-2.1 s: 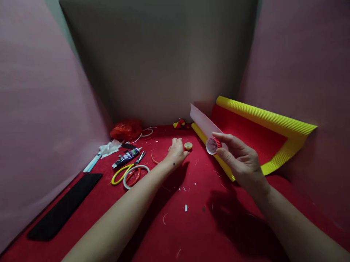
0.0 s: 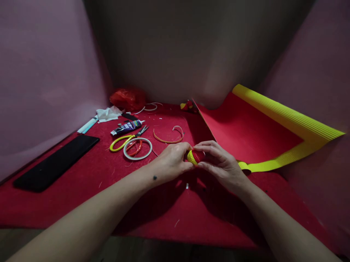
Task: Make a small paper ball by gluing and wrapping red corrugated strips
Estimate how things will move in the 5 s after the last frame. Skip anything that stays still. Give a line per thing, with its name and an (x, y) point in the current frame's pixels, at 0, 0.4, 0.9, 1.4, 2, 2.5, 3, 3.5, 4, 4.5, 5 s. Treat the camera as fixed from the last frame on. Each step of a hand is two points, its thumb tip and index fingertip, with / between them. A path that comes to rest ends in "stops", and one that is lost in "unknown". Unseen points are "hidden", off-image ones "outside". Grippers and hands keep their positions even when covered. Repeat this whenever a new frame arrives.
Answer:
left hand: (193, 164)/(190, 160) (194, 163)/(191, 160) (193, 162)/(194, 160) (198, 162)/(195, 157) (200, 165)/(195, 163) (200, 162)/(195, 163) (200, 161)/(198, 160) (204, 160)/(198, 152) (204, 158)/(199, 157) (203, 159)/(201, 156) (200, 156)/(202, 159)
right hand: (199, 163)/(194, 150) (199, 162)/(194, 150) (200, 161)/(195, 148) (201, 159)/(194, 146) (201, 161)/(194, 146) (202, 160)/(193, 144) (204, 162)/(194, 143) (200, 166)/(194, 143) (199, 165)/(193, 146) (198, 165)/(193, 146) (199, 171)/(194, 145)

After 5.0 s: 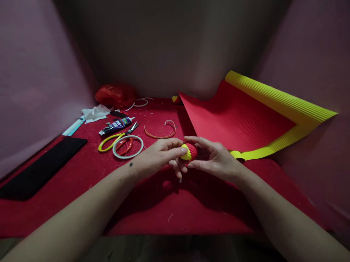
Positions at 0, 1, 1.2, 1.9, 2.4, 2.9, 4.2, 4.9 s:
red corrugated paper dome: (192, 151) (190, 149) (190, 148) (188, 148) (186, 146) (187, 146) stops
yellow corrugated paper dome: (186, 152) (182, 149) (182, 148) (182, 148) (179, 146) (179, 146) (183, 147) (184, 149)
left hand: (189, 149)/(193, 152) (191, 153)/(189, 143) (188, 156)/(185, 139) (181, 155)/(186, 141) (181, 153)/(185, 143) (183, 154)/(185, 142) (179, 153)/(187, 141) (183, 155)/(186, 146)
right hand: (189, 164)/(183, 139) (191, 160)/(184, 135) (191, 158)/(185, 138) (192, 156)/(185, 134) (191, 157)/(183, 136) (191, 151)/(184, 138) (187, 153)/(185, 138) (188, 154)/(185, 139)

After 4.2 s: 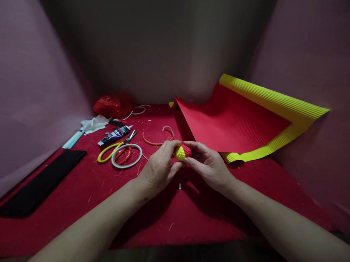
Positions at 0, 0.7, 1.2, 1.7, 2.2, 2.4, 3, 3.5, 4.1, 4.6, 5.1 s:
red corrugated paper dome: (186, 151) (187, 152) (187, 151) (187, 151) (187, 152) (187, 152) (190, 150) (190, 157) (192, 160) (190, 160) (187, 160)
left hand: (177, 160)/(183, 147) (181, 161)/(183, 152) (180, 161)/(183, 151) (181, 160)/(183, 147) (181, 159)/(183, 146) (182, 160)/(184, 147) (183, 166)/(184, 138) (183, 173)/(186, 143) (183, 163)/(189, 149) (184, 161)/(188, 149) (186, 168)/(184, 144)
right hand: (184, 160)/(182, 144) (186, 160)/(182, 145) (186, 160)/(183, 144) (188, 162)/(186, 140) (190, 162)/(184, 143) (188, 160)/(184, 144) (187, 159)/(188, 143) (190, 153)/(186, 146) (192, 151)/(187, 150) (190, 156)/(186, 150) (190, 154)/(186, 146)

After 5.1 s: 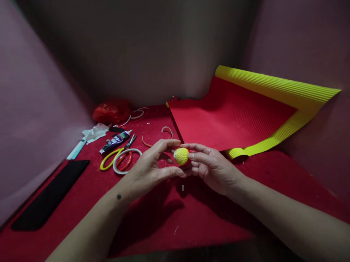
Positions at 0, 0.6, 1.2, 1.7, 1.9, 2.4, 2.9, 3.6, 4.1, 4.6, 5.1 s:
red corrugated paper dome: (185, 162) (183, 167) (176, 165) (176, 165) (177, 165) (170, 155) (171, 156) (171, 153) stops
yellow corrugated paper dome: (181, 156) (179, 169) (173, 168) (173, 169) (174, 170) hidden hidden (171, 159) (171, 159) (171, 159) (159, 135)
left hand: (184, 170)/(181, 145) (168, 142)/(167, 140) (169, 144)/(168, 140) (168, 144)/(168, 140) (169, 144)/(168, 140) (159, 136)/(160, 135) (158, 135)/(158, 135) (154, 133)/(154, 133) (148, 133)/(147, 130) (171, 158)/(167, 142) (173, 160)/(174, 142)
right hand: (187, 155)/(183, 147) (185, 169)/(173, 165) (178, 171)/(169, 160) (175, 172)/(169, 156) (176, 171)/(170, 155) (171, 158)/(164, 147) (169, 158)/(163, 146) (169, 158)/(162, 139) (257, 135)/(253, 133) (227, 162)/(220, 161) (211, 155)/(210, 154)

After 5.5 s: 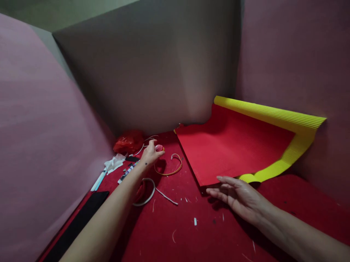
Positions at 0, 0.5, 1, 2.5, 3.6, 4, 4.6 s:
red corrugated paper dome: (159, 148) (162, 144) (161, 143) (168, 142) (158, 150) (159, 153) (161, 153)
left hand: (164, 150)/(159, 142) (164, 143)/(161, 139) (163, 144)/(160, 141) (172, 142)/(171, 139) (161, 149)/(160, 144) (161, 150)/(160, 145) (164, 151)/(162, 146)
right hand: (216, 178)/(220, 181) (213, 174)/(216, 180) (214, 175)/(215, 182) (214, 174)/(215, 180) (216, 179)/(216, 181) (215, 187)/(214, 191) (215, 188)/(216, 193)

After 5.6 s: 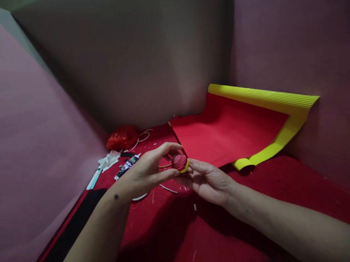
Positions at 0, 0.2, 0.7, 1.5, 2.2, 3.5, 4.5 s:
red corrugated paper dome: (179, 162) (181, 163) (181, 164) (182, 163) (182, 165) (158, 143) (159, 141)
yellow corrugated paper dome: (185, 167) (187, 168) (187, 169) (188, 168) (188, 171) (161, 144) (162, 143)
left hand: (182, 171)/(186, 150) (184, 172)/(187, 155) (184, 171)/(186, 160) (186, 171)/(188, 159) (185, 173)/(189, 156) (163, 145)/(159, 138) (162, 145)/(159, 135)
right hand: (186, 161)/(180, 158) (187, 164)/(182, 159) (188, 165)/(183, 162) (188, 164)/(184, 158) (188, 165)/(185, 160) (185, 185)/(176, 182) (184, 185)/(176, 183)

